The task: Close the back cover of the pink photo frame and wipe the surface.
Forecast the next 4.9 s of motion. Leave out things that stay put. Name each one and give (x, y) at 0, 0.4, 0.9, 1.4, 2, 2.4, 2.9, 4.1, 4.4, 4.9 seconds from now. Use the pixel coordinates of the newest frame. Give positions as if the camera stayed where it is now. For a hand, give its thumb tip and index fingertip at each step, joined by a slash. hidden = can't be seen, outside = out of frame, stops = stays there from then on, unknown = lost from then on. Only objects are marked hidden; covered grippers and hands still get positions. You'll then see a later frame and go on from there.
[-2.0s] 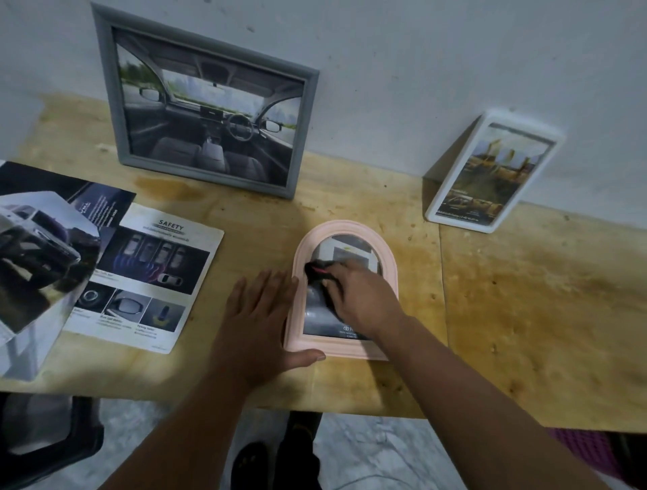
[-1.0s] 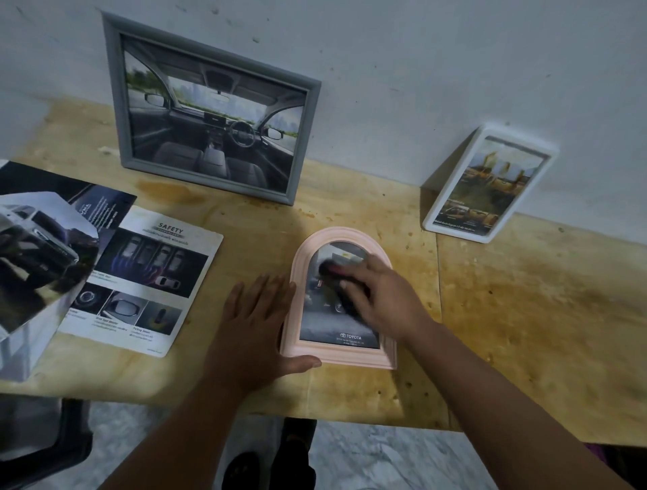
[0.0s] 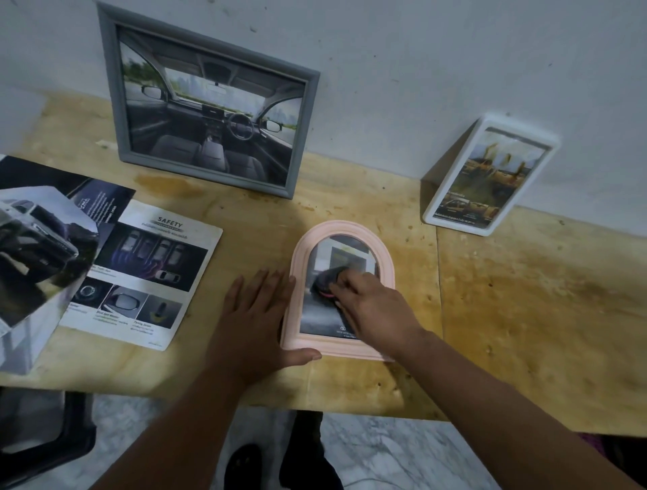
black and red cloth: (327, 284) (328, 250) (340, 250) (323, 311) (317, 321) (336, 262) (343, 242) (360, 282) (340, 254) (353, 304)
right hand: (340, 302)/(332, 285) (338, 260)/(330, 242) (350, 253)/(339, 239) (336, 317)/(317, 306) (331, 333)/(313, 326) (339, 277)/(329, 263) (348, 251)/(345, 234) (373, 282)/(375, 281) (356, 274)/(348, 250) (365, 336)/(359, 310)

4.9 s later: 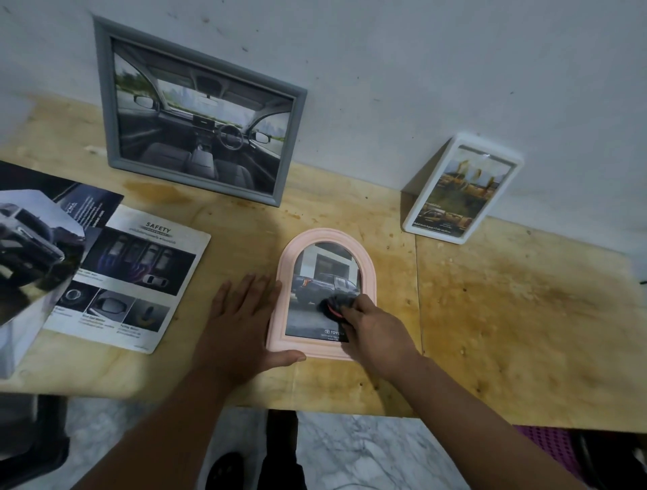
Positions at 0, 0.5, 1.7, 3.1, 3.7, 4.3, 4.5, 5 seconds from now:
black and red cloth: (337, 307) (321, 259) (325, 268) (314, 286) (330, 260) (324, 269) (307, 284) (308, 266)
right hand: (348, 338)/(342, 313) (336, 291)/(326, 262) (330, 281)/(331, 271) (327, 307)/(324, 285) (347, 274)/(340, 246) (341, 280)/(331, 257) (324, 299)/(314, 273) (317, 282)/(314, 259)

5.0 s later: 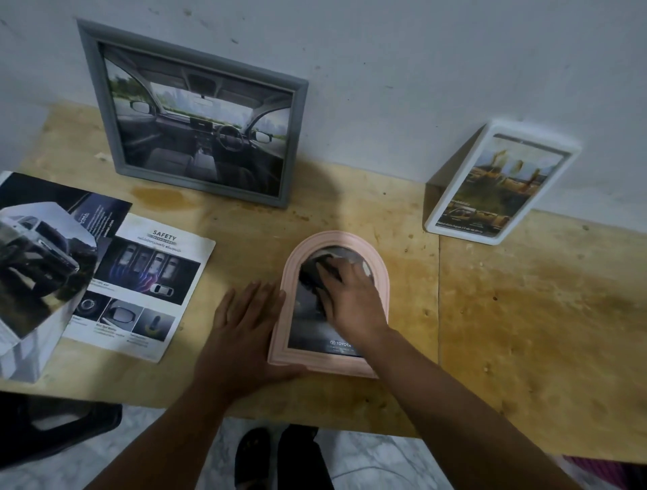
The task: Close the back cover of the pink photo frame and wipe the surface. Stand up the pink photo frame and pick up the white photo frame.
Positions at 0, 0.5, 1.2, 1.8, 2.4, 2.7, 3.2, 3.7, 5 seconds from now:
pink arched photo frame: (331, 304) (331, 304) (331, 304) (331, 304) (331, 304) (331, 304) (331, 304) (331, 304) (383, 172)
black and red cloth: (314, 275) (339, 264) (338, 268) (327, 344) (311, 279) (298, 341) (461, 380) (461, 364) hidden
left hand: (304, 366)/(279, 295) (303, 364)/(279, 294) (305, 370)/(280, 294) (305, 372)/(280, 294) (303, 370)/(280, 293) (301, 370)/(276, 298) (312, 371)/(276, 308) (310, 366)/(276, 334) (357, 155)/(353, 166)
right hand: (323, 291)/(322, 266) (352, 274)/(344, 253) (358, 284)/(350, 262) (337, 383)/(337, 364) (320, 297)/(314, 270) (314, 351)/(292, 335) (464, 376)/(437, 361) (489, 376)/(492, 361) (418, 219)/(434, 195)

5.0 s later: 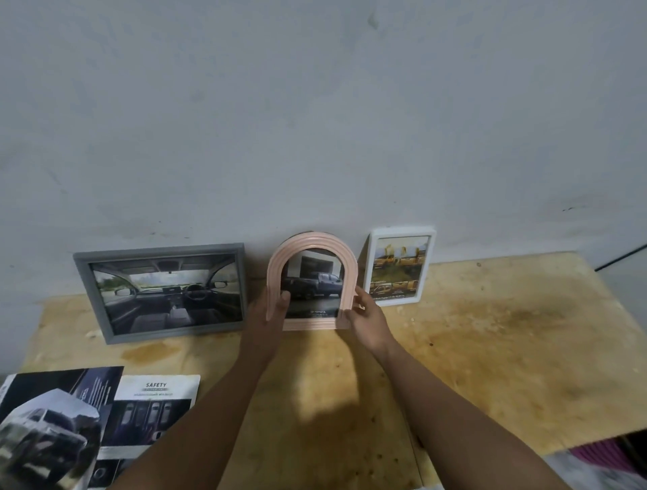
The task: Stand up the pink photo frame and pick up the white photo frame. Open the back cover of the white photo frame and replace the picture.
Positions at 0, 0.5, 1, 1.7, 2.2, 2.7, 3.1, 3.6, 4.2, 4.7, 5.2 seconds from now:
white photo frame: (398, 267) (398, 267) (398, 265) (401, 342) (343, 358) (298, 427) (294, 435) (295, 432) stops
double-sided truck and landscape picture: (398, 268) (398, 268) (398, 266) (400, 342) (344, 357) hidden hidden hidden hidden hidden hidden
left hand: (285, 294)/(288, 293) (318, 309)/(308, 306) (389, 272)/(363, 265) (369, 339)/(374, 329) (322, 385)/(320, 364) outside/(308, 471) outside/(285, 455) outside/(229, 425) (276, 483)/(233, 421) stops
right hand: (345, 312)/(352, 289) (373, 314)/(370, 300) (433, 265)/(433, 249) (443, 330)/(430, 330) (383, 341)/(374, 327) (362, 427)/(353, 413) (345, 448)/(347, 424) (313, 434)/(332, 386) (312, 409)/(335, 379) (323, 400)/(335, 387) (343, 418)/(340, 402)

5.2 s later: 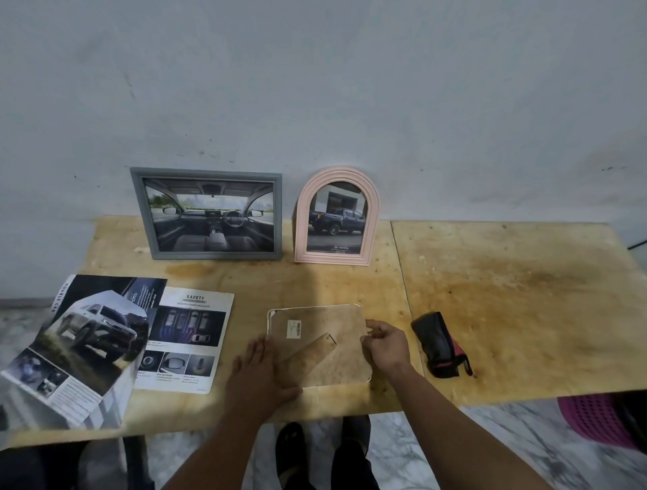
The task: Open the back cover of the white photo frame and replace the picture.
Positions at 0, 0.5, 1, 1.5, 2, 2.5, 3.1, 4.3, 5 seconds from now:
brown frame back cover: (319, 346) (328, 347) (418, 295) (433, 289) stops
double-sided truck and landscape picture: hidden (321, 346) (321, 346) (321, 346) (319, 346) (318, 346) (332, 322) (115, 342) (90, 345)
left hand: (301, 385)/(263, 331) (303, 385)/(262, 331) (302, 383)/(266, 329) (303, 381)/(264, 329) (303, 382)/(264, 331) (301, 383)/(263, 331) (302, 357)/(282, 339) (57, 377)/(49, 366) (85, 399)/(86, 377)
right hand: (363, 340)/(361, 327) (376, 343)/(373, 323) (468, 298)/(462, 281) (421, 292)/(423, 283) (346, 341)/(355, 311) (338, 345)/(355, 312) (376, 328)/(374, 300) (174, 308)/(160, 299) (176, 331)/(187, 286)

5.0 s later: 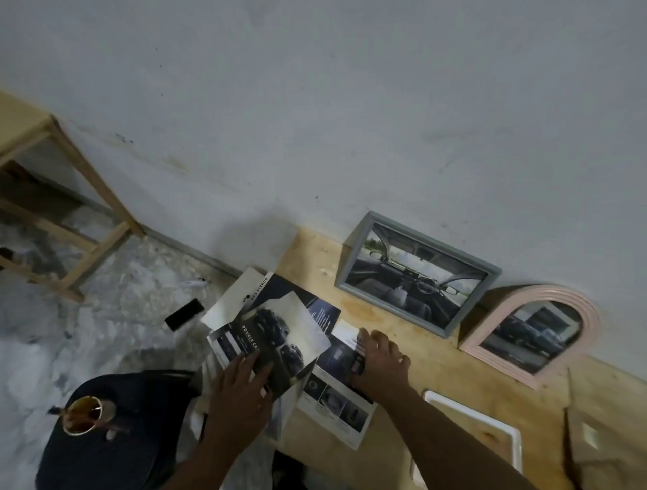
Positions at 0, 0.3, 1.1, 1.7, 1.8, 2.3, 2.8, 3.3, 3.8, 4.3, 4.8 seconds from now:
brown frame back cover: (609, 454) (609, 454) (609, 454) (609, 454) (609, 454) (609, 454) (609, 454) (599, 463) (612, 463) (522, 455) (469, 445)
car safety picture sheet: (343, 384) (347, 386) (465, 431) (457, 450) (456, 449) (454, 447) stops
left hand: (266, 401)/(264, 375) (263, 423)/(269, 385) (438, 435)/(436, 419) (443, 450)/(428, 423) (444, 459)/(422, 421) (439, 474)/(429, 419) (444, 479)/(422, 414) outside/(415, 416) (460, 488)/(430, 418) outside/(423, 417) (443, 489)/(425, 416)
right hand: (347, 373)/(364, 331) (354, 379)/(371, 338) (508, 451)/(520, 441) outside/(514, 465) (520, 486)/(518, 463) outside/(513, 459) (589, 474)/(587, 452) (624, 482)/outside outside outside/(600, 468) (519, 481)/(547, 462)

